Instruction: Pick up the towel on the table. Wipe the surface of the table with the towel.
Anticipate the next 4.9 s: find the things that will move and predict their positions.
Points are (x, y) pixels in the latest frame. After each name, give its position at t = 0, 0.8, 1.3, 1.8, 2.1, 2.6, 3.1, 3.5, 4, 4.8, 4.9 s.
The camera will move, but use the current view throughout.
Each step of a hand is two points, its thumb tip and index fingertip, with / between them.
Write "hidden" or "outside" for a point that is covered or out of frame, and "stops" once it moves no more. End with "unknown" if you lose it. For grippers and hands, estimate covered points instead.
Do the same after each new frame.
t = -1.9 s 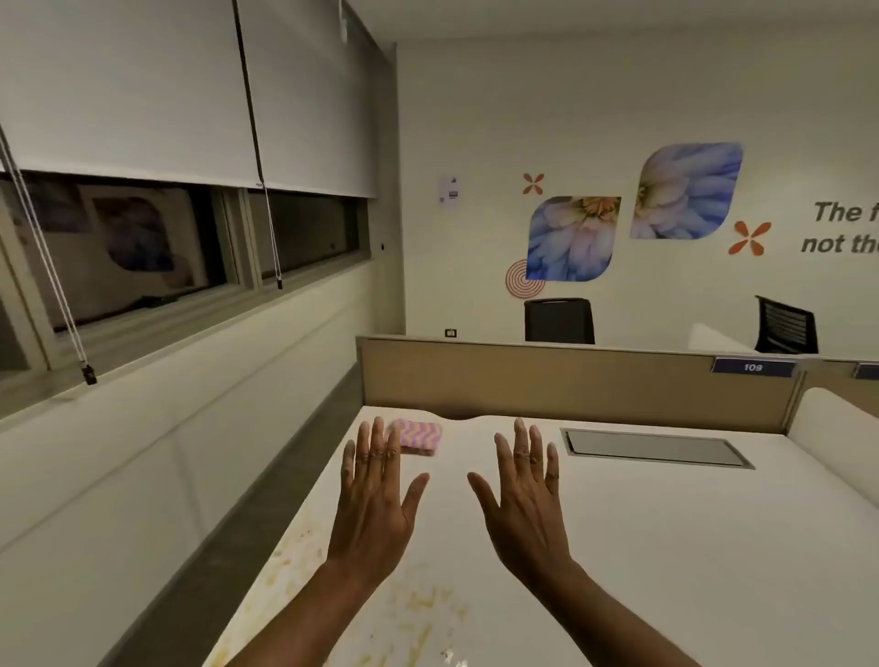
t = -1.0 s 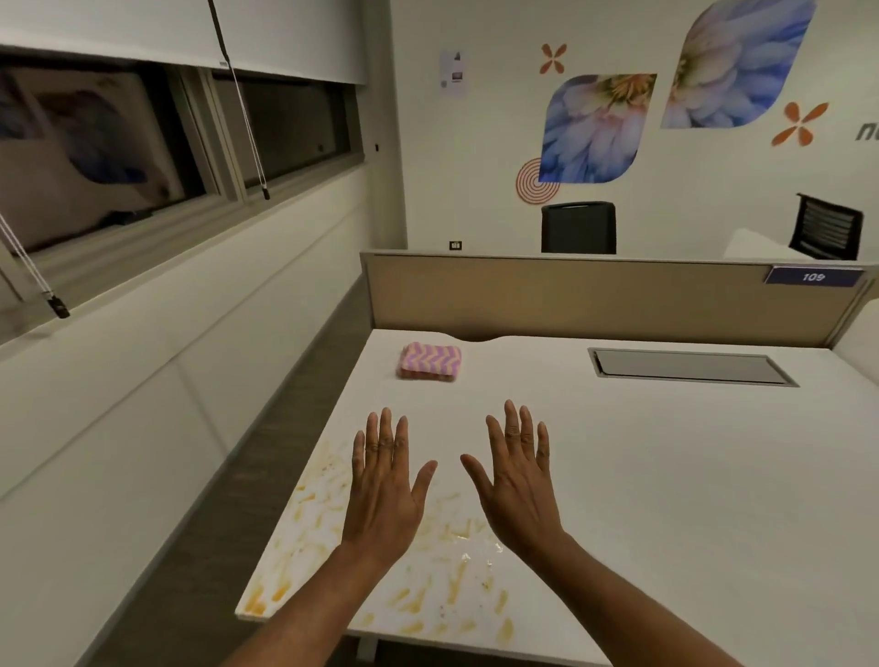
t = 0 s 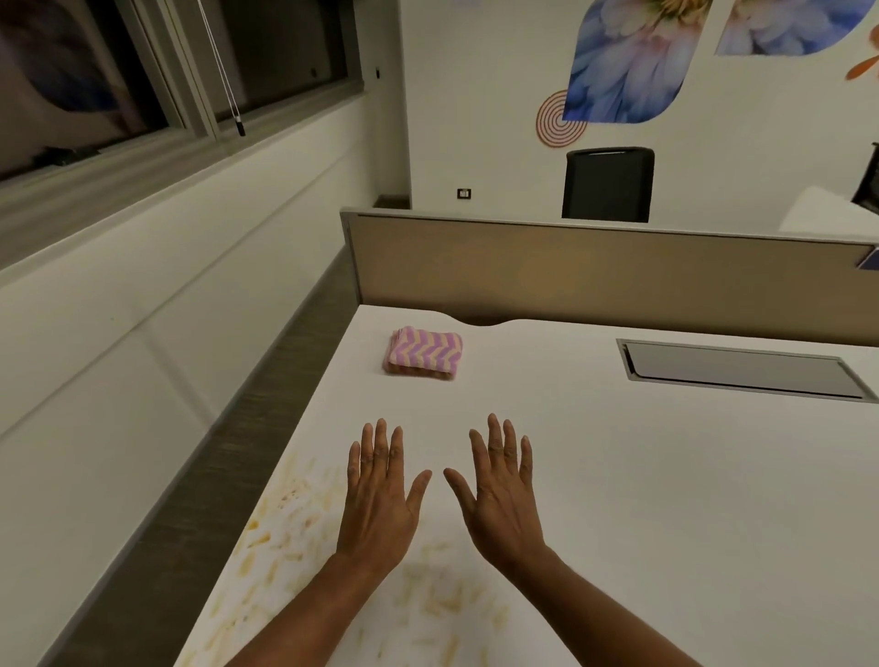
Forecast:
pink and cream zigzag towel: (423, 352) (423, 352) (423, 352) (424, 350) (425, 355) (434, 404) (448, 520) (450, 607) outside outside outside
left hand: (430, 474)/(400, 430) (409, 387)/(389, 370) (407, 363)/(391, 354) (405, 354)/(396, 359) (403, 356)/(397, 355) (411, 407)/(407, 399) (435, 547)/(425, 534) (428, 626)/(424, 619) outside outside outside
right hand: (450, 470)/(474, 426) (430, 385)/(450, 363) (425, 366)/(440, 352) (442, 360)/(440, 357) (438, 367)/(438, 361) (451, 429)/(450, 418) (494, 556)/(484, 537) (503, 660)/(488, 635) outside outside outside

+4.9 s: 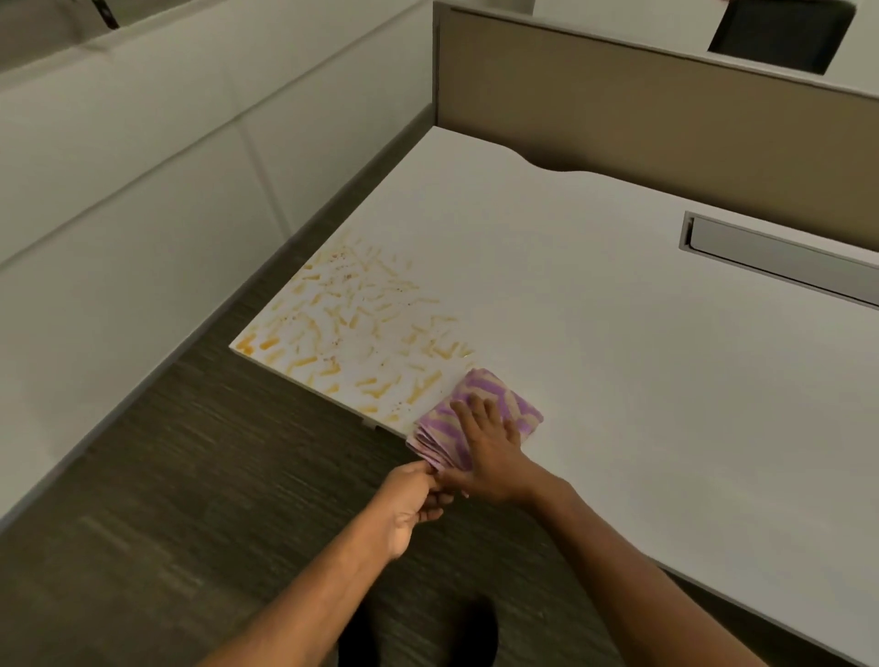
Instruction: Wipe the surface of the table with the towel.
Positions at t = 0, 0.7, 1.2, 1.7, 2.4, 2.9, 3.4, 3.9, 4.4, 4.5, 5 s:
pink and cream zigzag towel: (474, 425) (481, 412) (470, 400) (454, 431) (417, 374) (472, 373) (374, 378) (409, 351) (382, 376) (391, 362) (335, 362)
left hand: (441, 484)/(457, 472) (371, 453)/(377, 433) (342, 434)/(328, 397) (353, 429)/(329, 389) (345, 420)/(321, 381) (337, 408)/(312, 371) (305, 398)/(284, 364) (303, 398)/(277, 361) (279, 401)/(248, 366) (274, 399)/(242, 365) (247, 388)/(219, 351)
right hand: (434, 468)/(455, 394) (453, 456)/(471, 394) (442, 430)/(451, 383) (446, 478)/(442, 418) (395, 409)/(395, 363) (452, 403)/(460, 359) (356, 417)/(354, 370) (388, 382)/(393, 338) (381, 421)/(371, 368) (381, 403)/(379, 354) (333, 407)/(321, 356)

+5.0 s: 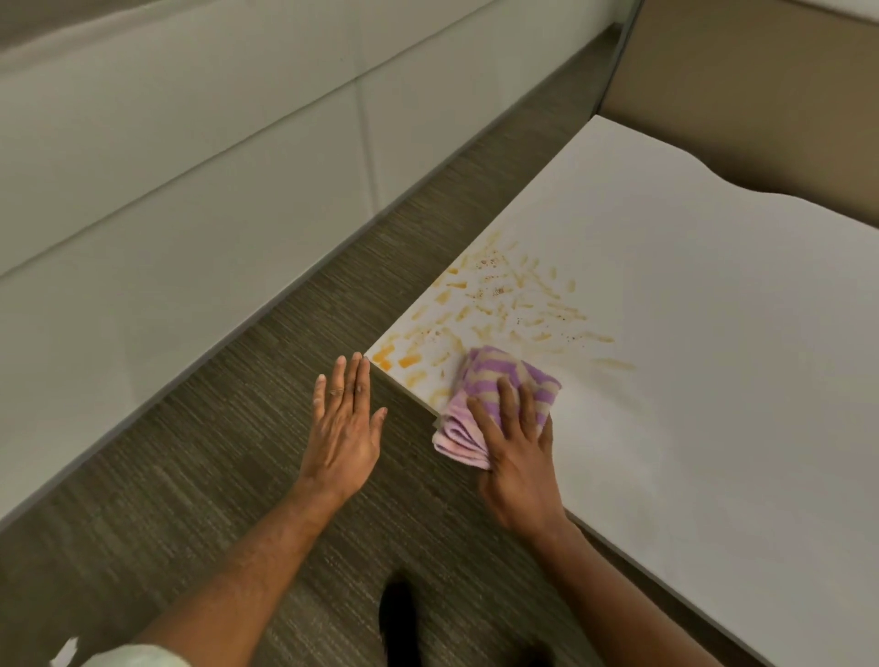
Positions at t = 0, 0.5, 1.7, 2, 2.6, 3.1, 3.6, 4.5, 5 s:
pink and cream zigzag towel: (496, 404) (501, 362) (448, 379) (426, 327) (473, 427) (454, 334) (463, 396) (430, 337) (414, 383)
left hand: (381, 411)/(356, 362) (371, 405)/(356, 355) (343, 401)/(333, 355) (337, 399)/(330, 357) (363, 391)/(352, 352) (360, 399)/(351, 359) (387, 398)/(377, 358) (370, 410)/(354, 369) (358, 417)/(352, 370)
right hand: (484, 458)/(477, 393) (468, 399)/(481, 347) (447, 423)/(439, 366) (399, 365)/(406, 318) (481, 488)/(461, 418) (423, 368)/(431, 320) (453, 444)/(446, 386) (396, 372)/(402, 325) (401, 429)/(388, 382)

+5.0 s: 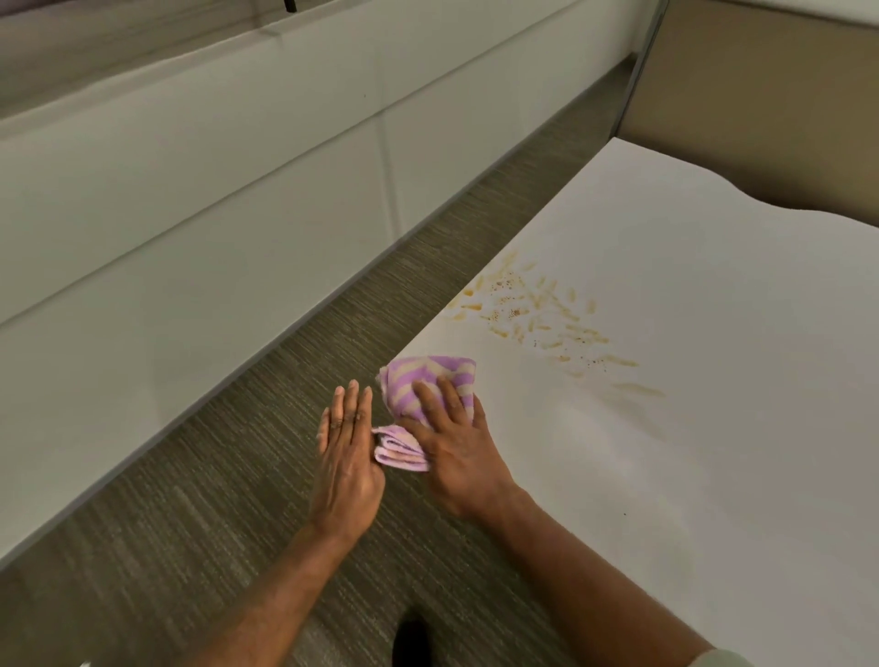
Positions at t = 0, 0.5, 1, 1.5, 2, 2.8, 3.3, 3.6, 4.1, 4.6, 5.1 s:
pink and cream zigzag towel: (424, 407) (607, 529) (697, 484) (633, 371) (591, 439) (624, 332) (512, 352) (568, 400) (592, 311) (503, 322) (582, 298)
left hand: (367, 442)/(362, 392) (435, 438)/(415, 398) (461, 428)/(431, 384) (457, 418)/(426, 373) (465, 410)/(436, 366) (446, 376)/(416, 337) (453, 377)/(421, 337) (449, 367)/(426, 324) stops
right hand: (410, 455)/(399, 406) (611, 603)/(590, 513) (644, 517)/(671, 459) (589, 396)/(600, 354) (563, 490)/(565, 422) (585, 357)/(595, 319) (480, 384)/(485, 340) (537, 438)/(547, 388) (554, 325)/(571, 291) (479, 353)/(481, 311) (544, 313)/(567, 280)

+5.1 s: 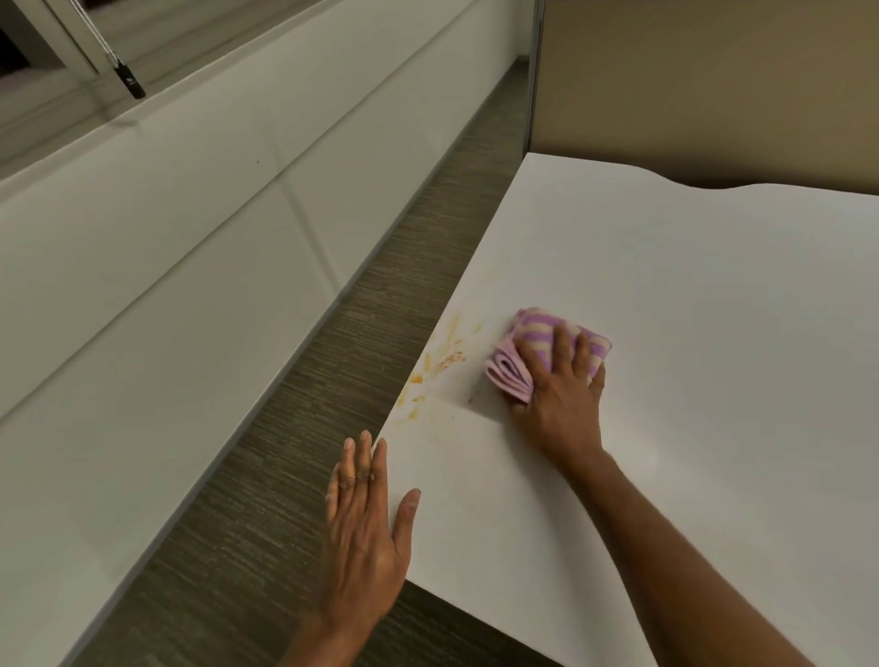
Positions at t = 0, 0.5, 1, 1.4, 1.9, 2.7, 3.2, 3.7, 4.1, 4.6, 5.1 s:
pink and cream zigzag towel: (548, 355) (476, 314) (413, 401) (482, 479) (497, 337) (422, 471) (546, 576) (692, 487) (618, 391) (529, 335) (468, 334)
left hand: (412, 493)/(378, 442) (412, 488)/(379, 443) (395, 491)/(352, 436) (396, 492)/(359, 436) (398, 491)/(363, 435) (358, 496)/(345, 454) (409, 527)/(371, 479) (420, 510)/(378, 467) (421, 504)/(382, 458) (410, 484)/(376, 440) (409, 483)/(374, 439)
right hand: (510, 383)/(525, 336) (442, 345)/(444, 306) (392, 448)/(380, 397) (468, 530)/(462, 463) (454, 363)/(464, 325) (388, 536)/(382, 461) outside/(511, 572) (640, 535)/(652, 462) (576, 423)/(586, 372) (490, 360)/(501, 322) (437, 366)/(436, 326)

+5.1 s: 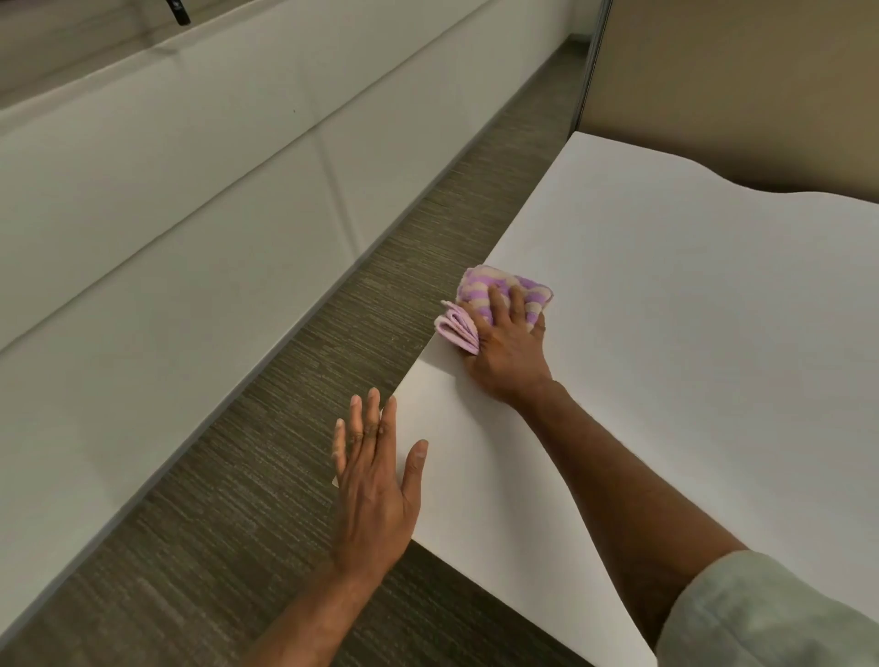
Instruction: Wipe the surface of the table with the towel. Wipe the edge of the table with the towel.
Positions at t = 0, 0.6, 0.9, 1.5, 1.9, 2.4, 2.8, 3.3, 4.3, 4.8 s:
pink and cream zigzag towel: (494, 307) (417, 428) (442, 509) outside outside outside outside outside outside (536, 624)
left hand: (420, 444)/(389, 397) (375, 484)/(344, 440) (395, 542)/(358, 481) outside/(446, 619) outside outside outside outside outside outside
right hand: (459, 335)/(463, 295) (385, 489)/(378, 423) (416, 583)/(403, 502) outside/(619, 658) outside outside outside outside outside outside/(511, 624)

